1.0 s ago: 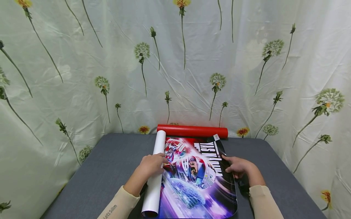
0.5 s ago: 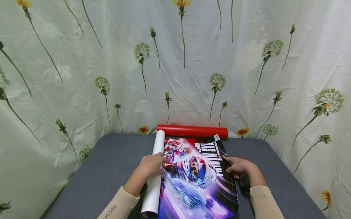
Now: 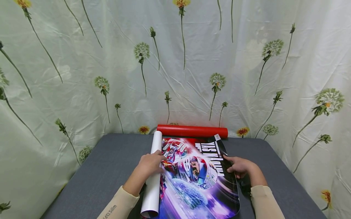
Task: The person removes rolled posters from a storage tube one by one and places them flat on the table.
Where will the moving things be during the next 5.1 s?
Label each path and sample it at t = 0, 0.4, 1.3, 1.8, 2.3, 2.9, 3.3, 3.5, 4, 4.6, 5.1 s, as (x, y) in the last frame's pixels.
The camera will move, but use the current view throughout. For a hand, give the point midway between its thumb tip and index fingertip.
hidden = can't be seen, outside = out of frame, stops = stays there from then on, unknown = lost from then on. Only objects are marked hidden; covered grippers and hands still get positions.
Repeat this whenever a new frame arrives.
left hand: (163, 168) (162, 170) (160, 169) (158, 167) (157, 167) (156, 169) (156, 167) (155, 167) (154, 167) stops
right hand: (225, 165) (226, 165) (226, 165) (226, 165) (226, 165) (229, 164) (229, 164) (229, 164) (229, 164) (231, 165) (233, 165)

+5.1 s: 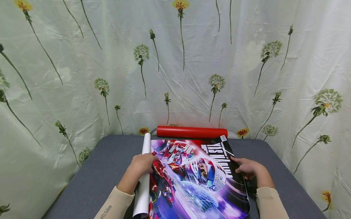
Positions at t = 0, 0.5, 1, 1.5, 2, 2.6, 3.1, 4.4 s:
colorful racing poster: (190, 178) (190, 178) (191, 178) (191, 178) (192, 178) (191, 178) (187, 178) (190, 158)
left hand: (152, 167) (152, 168) (151, 170) (150, 168) (151, 171) (142, 165) (130, 166) (121, 144)
right hand: (233, 165) (234, 166) (237, 166) (240, 166) (241, 166) (242, 166) (242, 166) (256, 150)

